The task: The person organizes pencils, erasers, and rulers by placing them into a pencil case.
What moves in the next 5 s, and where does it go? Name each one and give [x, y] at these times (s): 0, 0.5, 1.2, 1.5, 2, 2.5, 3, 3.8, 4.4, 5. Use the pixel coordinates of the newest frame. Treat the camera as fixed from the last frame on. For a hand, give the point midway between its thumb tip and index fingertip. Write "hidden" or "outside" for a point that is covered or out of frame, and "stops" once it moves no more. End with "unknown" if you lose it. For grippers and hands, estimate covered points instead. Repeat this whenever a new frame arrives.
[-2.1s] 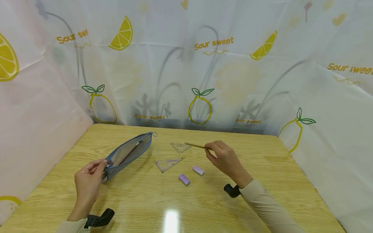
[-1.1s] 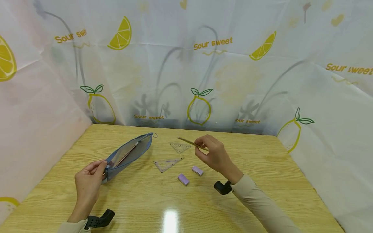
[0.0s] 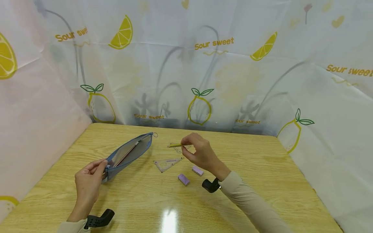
yellow pencil: [180, 146] [172, 145] [162, 149] [159, 148] [150, 148] [144, 150] [137, 153] [128, 159] [126, 161] [123, 164]
right hand: [178, 146] [171, 145] [161, 149] [157, 149] [149, 148] [142, 150] [137, 153] [131, 156] [129, 158] [126, 159]

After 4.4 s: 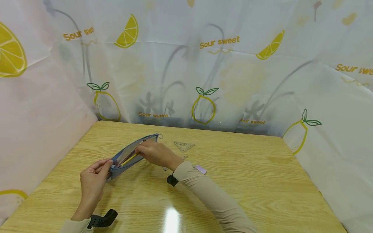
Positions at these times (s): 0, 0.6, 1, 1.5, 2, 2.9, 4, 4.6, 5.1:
right hand: [133, 156] [131, 157] [131, 156] [131, 155] [131, 156] [131, 155] [134, 151] [138, 151] [147, 151]

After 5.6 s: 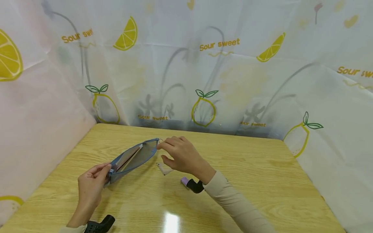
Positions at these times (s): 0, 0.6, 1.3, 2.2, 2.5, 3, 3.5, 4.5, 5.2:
right hand: [156, 153] [171, 155] [188, 152] [196, 159] [197, 162] [200, 169] [201, 173] [200, 176] [200, 177]

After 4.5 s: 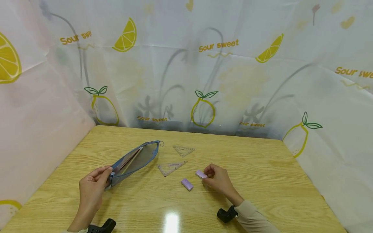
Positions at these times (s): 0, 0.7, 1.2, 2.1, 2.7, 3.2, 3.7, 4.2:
light purple eraser: [201, 175] [201, 175] [202, 175] [203, 173] [202, 172] [202, 171] [199, 170] [195, 168]
right hand: [200, 177] [200, 178] [200, 178] [202, 176] [201, 175] [201, 173] [198, 172] [194, 171]

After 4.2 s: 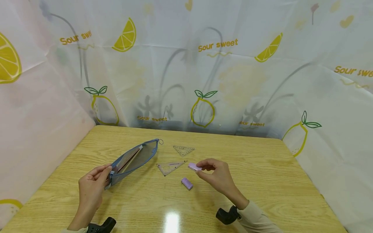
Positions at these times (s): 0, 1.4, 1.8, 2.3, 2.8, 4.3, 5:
light purple eraser: [195, 167] [178, 158] [172, 157] [166, 155] [162, 154] [151, 156] [148, 158]
right hand: [193, 170] [177, 161] [171, 160] [166, 157] [161, 157] [150, 158] [147, 160]

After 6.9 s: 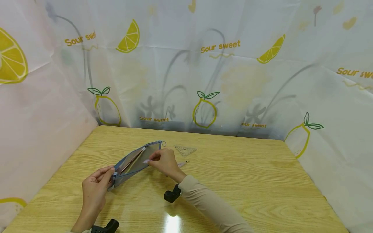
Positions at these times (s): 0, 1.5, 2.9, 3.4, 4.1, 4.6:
right hand: [144, 162] [146, 159] [154, 158] [159, 159] [174, 157] [183, 160]

